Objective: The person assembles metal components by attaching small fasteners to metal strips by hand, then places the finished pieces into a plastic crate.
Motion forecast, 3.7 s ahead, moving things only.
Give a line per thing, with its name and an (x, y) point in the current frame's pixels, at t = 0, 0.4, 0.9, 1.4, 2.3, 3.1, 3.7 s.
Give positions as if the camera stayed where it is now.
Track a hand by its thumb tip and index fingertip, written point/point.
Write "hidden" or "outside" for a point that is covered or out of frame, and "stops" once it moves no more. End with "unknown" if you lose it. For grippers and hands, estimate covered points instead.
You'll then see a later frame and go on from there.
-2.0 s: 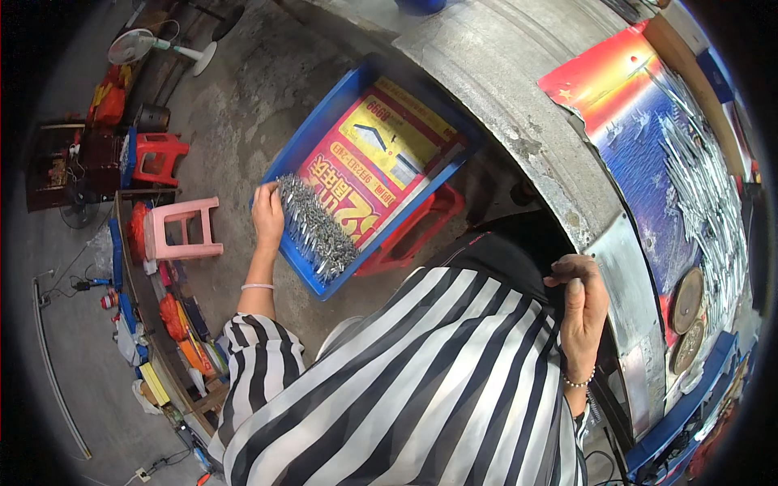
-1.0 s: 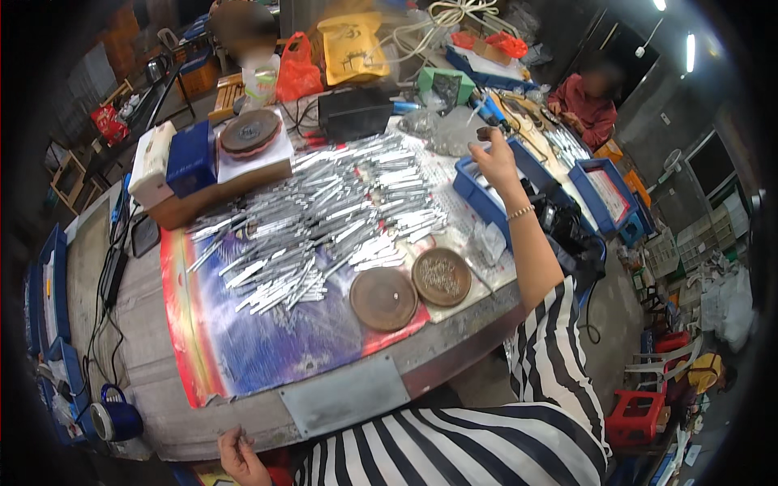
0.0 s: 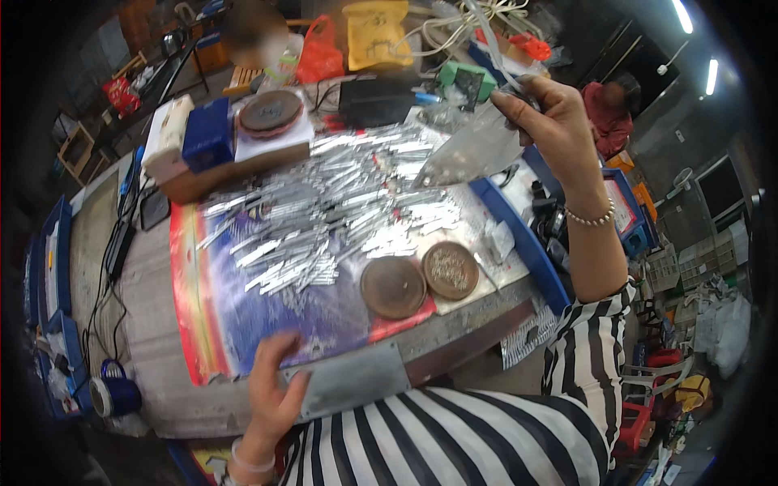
clear plastic bag of small fasteners: (474, 148) (354, 335) (355, 306) (353, 300) (359, 299) (354, 299) (336, 312)
left hand: (306, 373)/(288, 334) (384, 356)/(362, 304) (357, 344)/(347, 326) (347, 332)/(340, 325) (337, 324)/(339, 310) (328, 319)/(330, 309) (311, 319)/(319, 315)
right hand: (497, 102)/(501, 108) (353, 312)/(363, 297) (372, 261)/(380, 262) (384, 255)/(386, 259) (392, 255)/(396, 259) (396, 254)/(394, 257) (375, 284)/(375, 270)

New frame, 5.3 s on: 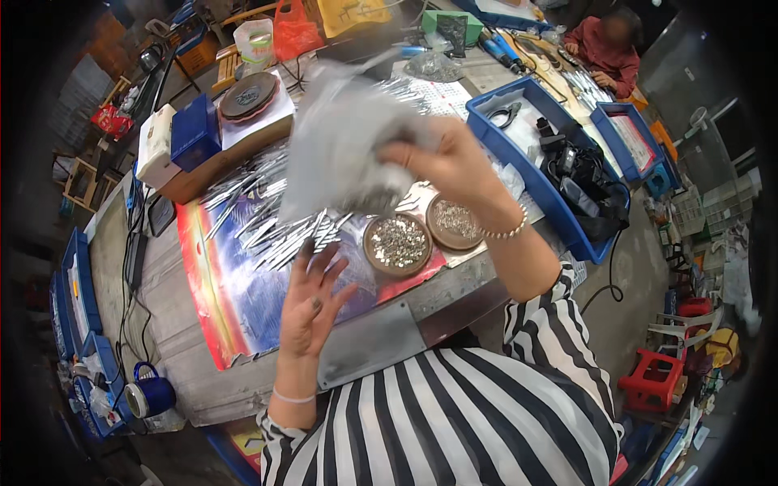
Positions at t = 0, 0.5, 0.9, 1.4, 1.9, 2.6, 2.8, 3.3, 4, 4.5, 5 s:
clear plastic bag of small fasteners: (346, 146) (483, 55) (453, 66) stops
thin silver metal strip: hidden hidden hidden hidden (216, 219) (232, 208) (223, 212) (308, 333) (399, 337) (403, 332) (390, 353)
left hand: (323, 298)/(319, 237) (291, 335)/(295, 308) (295, 332)/(302, 309) (284, 332)/(290, 310) (239, 279)/(239, 263) (229, 223)/(228, 218) (227, 231)/(221, 230) (303, 343)/(303, 330) (403, 341)/(412, 331) (404, 338)/(410, 329) (393, 360)/(397, 353)
right hand: (385, 156)/(376, 149) (477, 49)/(477, 49) (452, 56)/(458, 59) (461, 70)/(455, 71) (363, 312)/(362, 303) (379, 348)/(380, 338) (363, 361)/(362, 349) (331, 330)/(324, 314) (466, 214)/(468, 199) (471, 196)/(478, 189) (477, 187)/(481, 183)

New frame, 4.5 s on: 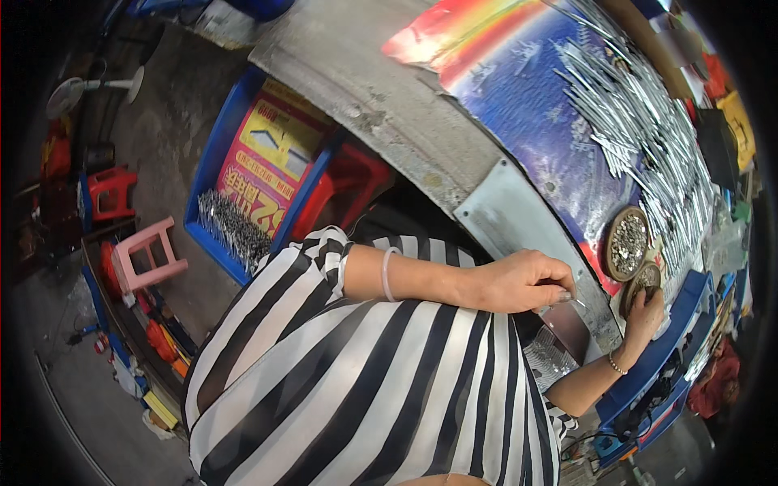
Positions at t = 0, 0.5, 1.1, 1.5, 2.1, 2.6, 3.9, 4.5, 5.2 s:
thin silver metal strip: (574, 299) (549, 295) (523, 293) (537, 290) (542, 271) (540, 268) (535, 312) (544, 314) (534, 308)
tiny metal screw: hidden hidden hidden (652, 306) (590, 297) (544, 268) (519, 304) (526, 300) (530, 302)
left hand: (561, 299)/(566, 299) (538, 300)/(543, 299) (510, 298)/(516, 295) (521, 283)/(522, 288) (515, 263)/(523, 271) (510, 254)/(522, 256) (513, 302)/(501, 298) (517, 305)/(511, 305) (518, 300)/(513, 305)
right hand: (644, 291)/(649, 295) (653, 296)/(654, 297) (655, 298)/(656, 295) (657, 308)/(659, 310) (593, 305)/(595, 287) (549, 275)/(545, 267) (517, 308)/(527, 305) (525, 307)/(532, 302) (532, 307)/(530, 294)

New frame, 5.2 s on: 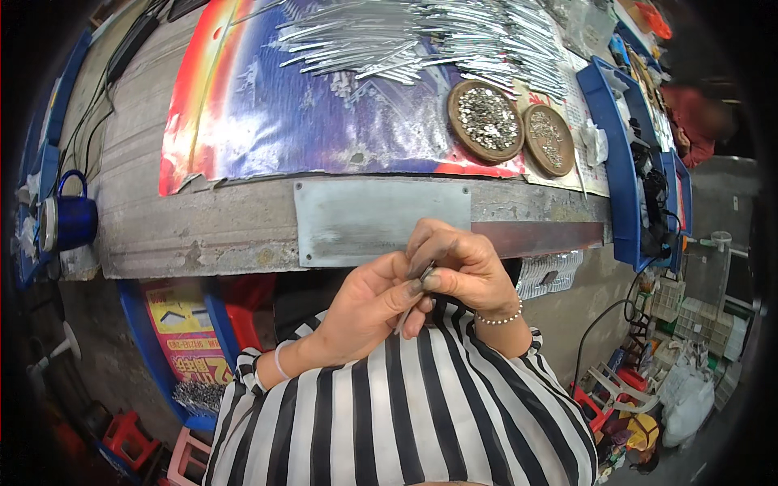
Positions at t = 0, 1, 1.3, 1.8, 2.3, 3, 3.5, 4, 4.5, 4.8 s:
thin silver metal strip: (417, 288) (400, 268) (401, 263) (407, 249) (416, 264) (424, 264) (409, 266) (400, 280) (405, 270) (403, 271)
small round metal nut: hidden hidden hidden (423, 260) (423, 260) (433, 256) (416, 263) (406, 276) (411, 265) (408, 268)
left hand: (415, 283)/(418, 290) (397, 266)/(408, 259) (401, 266)/(408, 258) (401, 252)/(413, 240) (411, 278)/(422, 257) (411, 279)/(422, 255) (405, 281)/(404, 259) (396, 284)/(398, 265) (396, 283)/(399, 263) (397, 288)/(396, 270)
right hand: (430, 279)/(421, 268) (491, 163)/(499, 152) (493, 163)/(504, 150) (431, 264)/(440, 250) (420, 274)/(433, 259) (411, 264)/(428, 265) (412, 237)/(468, 175) (396, 276)/(458, 196) (398, 286)/(444, 214) (394, 288)/(406, 280)

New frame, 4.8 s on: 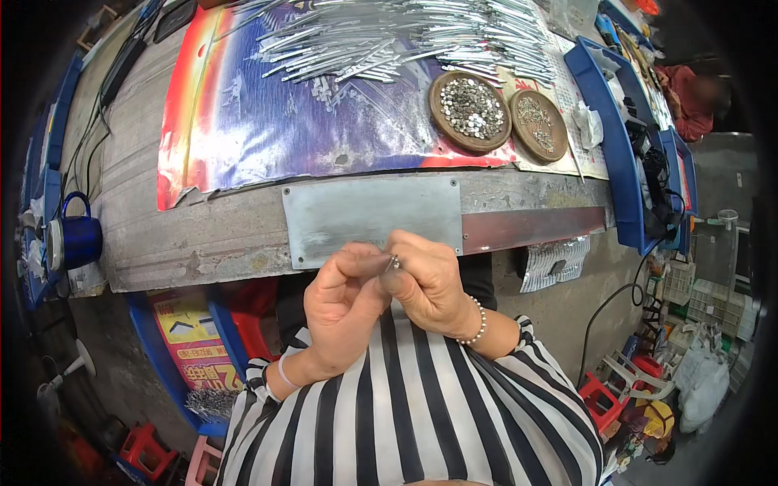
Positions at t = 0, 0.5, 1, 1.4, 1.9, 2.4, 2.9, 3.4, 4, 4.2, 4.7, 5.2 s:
thin silver metal strip: (390, 266) (390, 266) (380, 280) (368, 300) (329, 239) (385, 232) (315, 237) (343, 243) (382, 252) (382, 253) (381, 257) (366, 263)
small round metal nut: (395, 262) (395, 261) (386, 276) (360, 257) (336, 238) (389, 232) hidden hidden (387, 246) (388, 247) (389, 252) hidden
left hand: (385, 284)/(383, 266) (388, 293)/(389, 274) (378, 302)/(370, 291) (360, 305)/(360, 295) (308, 245)/(321, 238) (362, 238)/(379, 232) (304, 241)/(316, 233) (355, 241)/(373, 232) (373, 270)/(377, 245) (376, 275)/(373, 249) (376, 275)/(376, 254) (365, 271)/(363, 251)
right hand: (380, 283)/(395, 275) (386, 276)/(405, 267) (381, 256)/(406, 225) (411, 263)/(478, 175) (427, 284)/(437, 259) (379, 378)/(386, 359) outside (402, 315)/(404, 301) (383, 262)/(393, 248) (374, 256)/(388, 251) (377, 248)/(392, 243) (366, 246)/(381, 228)

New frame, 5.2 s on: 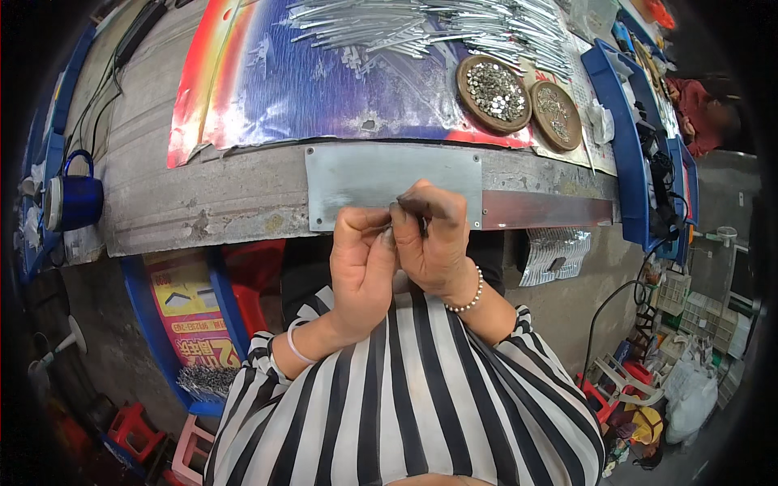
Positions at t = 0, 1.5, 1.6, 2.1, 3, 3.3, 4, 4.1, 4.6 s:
thin silver metal strip: (390, 226) (387, 231) (388, 230) (397, 232) (298, 272) (187, 386) hidden hidden hidden
left hand: (388, 236)/(387, 215) (378, 251)/(377, 235) (378, 250)/(378, 233) (387, 243)/(393, 215) (292, 292)/(287, 268) (192, 388)/(187, 381) (141, 395)/(131, 387) (135, 364)/(125, 351) (125, 219)/(120, 196)
right hand: (392, 208)/(410, 190) (394, 234)/(405, 226) (394, 232)/(404, 225) (406, 226)/(406, 220) (408, 235)/(374, 238) (331, 248)/(323, 241) (323, 302)/(325, 284) (312, 316)/(313, 295) (316, 346)/(322, 322)

